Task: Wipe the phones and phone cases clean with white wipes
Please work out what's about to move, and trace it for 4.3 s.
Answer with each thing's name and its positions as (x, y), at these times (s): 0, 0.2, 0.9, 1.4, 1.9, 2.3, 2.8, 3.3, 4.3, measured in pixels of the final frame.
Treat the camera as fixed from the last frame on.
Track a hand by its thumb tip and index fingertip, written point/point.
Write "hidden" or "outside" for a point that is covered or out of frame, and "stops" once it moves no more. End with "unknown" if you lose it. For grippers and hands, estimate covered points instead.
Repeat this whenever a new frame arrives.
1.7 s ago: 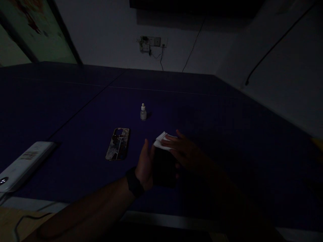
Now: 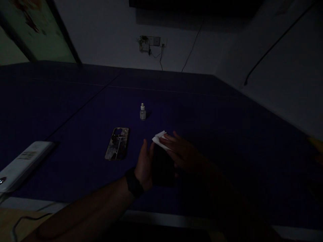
white wipe: (160, 140) (163, 146) (158, 146) (159, 148) (163, 145) (161, 149) (168, 153) (169, 155) (165, 151)
right hand: (169, 151)/(156, 142) (170, 154)/(157, 148) (168, 155)/(153, 149) (169, 157)/(154, 149) (169, 155)/(160, 146) (163, 156)/(156, 154) (166, 150)/(164, 151) (167, 151)/(165, 153) (165, 154)/(164, 156)

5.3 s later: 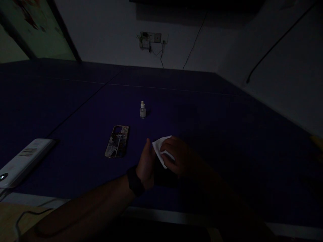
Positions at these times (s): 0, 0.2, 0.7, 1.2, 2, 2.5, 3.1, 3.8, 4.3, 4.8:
white wipe: (162, 149) (166, 142) (160, 144) (163, 140) (164, 138) (165, 137) (160, 149) (167, 139) stops
right hand: (164, 154)/(162, 155) (166, 150)/(163, 148) (162, 155)/(156, 148) (165, 151)/(158, 143) (169, 149)/(158, 145) (171, 147)/(158, 141) (169, 156)/(155, 155) (173, 148)/(162, 144) stops

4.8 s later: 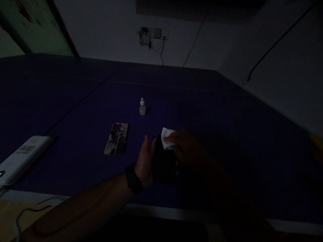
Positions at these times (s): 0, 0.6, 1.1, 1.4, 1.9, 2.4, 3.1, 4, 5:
white wipe: (168, 138) (167, 149) (166, 150) (167, 139) (167, 138) (167, 136) (165, 144) (161, 155) (163, 145)
right hand: (175, 146)/(164, 143) (174, 151)/(164, 151) (173, 154)/(163, 153) (174, 148)/(163, 144) (174, 147)/(163, 143) (174, 145)/(163, 137) (172, 150)/(161, 146) (167, 158)/(155, 157) (168, 154)/(157, 150)

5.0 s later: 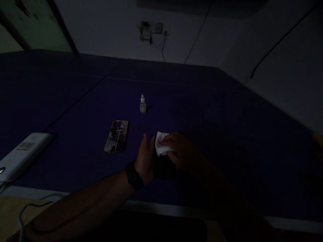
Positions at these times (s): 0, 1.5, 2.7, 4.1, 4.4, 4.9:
white wipe: (163, 143) (166, 152) (166, 138) (168, 140) (167, 147) (168, 150)
right hand: (169, 151)/(158, 148) (172, 154)/(162, 154) (172, 148)/(162, 142) (173, 145)/(165, 141) (170, 149)/(165, 151) (169, 150)/(166, 153)

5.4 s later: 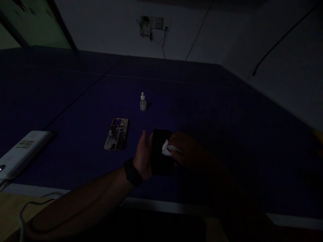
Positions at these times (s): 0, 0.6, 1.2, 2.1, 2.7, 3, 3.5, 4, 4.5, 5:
black smartphone: (163, 152) (162, 150) (160, 145) (158, 143) (158, 143) (158, 143) (158, 143) (159, 144) (161, 146) (162, 147)
white wipe: (169, 148) (168, 146) (168, 143) (168, 142) (167, 142) (163, 149) (165, 151) (170, 143) (158, 156) (165, 149)
left hand: (147, 130)/(163, 131) (146, 129)/(163, 131) (141, 125)/(158, 124) (140, 124)/(156, 124) (141, 124)/(157, 123) (140, 125)/(156, 126) (141, 125)/(158, 126) (143, 125)/(159, 125) (143, 127)/(160, 127) (144, 128)/(162, 127)
right hand: (168, 149)/(168, 154) (166, 145)/(166, 150) (172, 145)/(168, 146) (168, 148)/(163, 148) (168, 145)/(162, 143) (166, 150)/(158, 150) (166, 150)/(158, 150) (171, 144)/(162, 145) (160, 156)/(151, 157) (164, 151)/(155, 150)

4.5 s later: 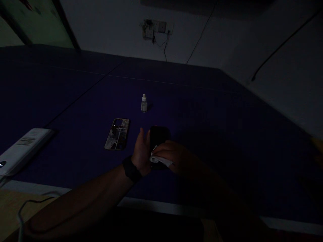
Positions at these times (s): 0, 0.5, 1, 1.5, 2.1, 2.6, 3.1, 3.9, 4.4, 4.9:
white wipe: (158, 157) (165, 150) (164, 148) (162, 151) (161, 156) (162, 154) (163, 153) stops
right hand: (160, 157)/(151, 158) (164, 152)/(155, 151) (165, 151)/(156, 149) (163, 153)/(155, 152) (162, 156)/(153, 156) (163, 155)/(155, 154) (164, 153)/(155, 153) (164, 154)/(154, 151) stops

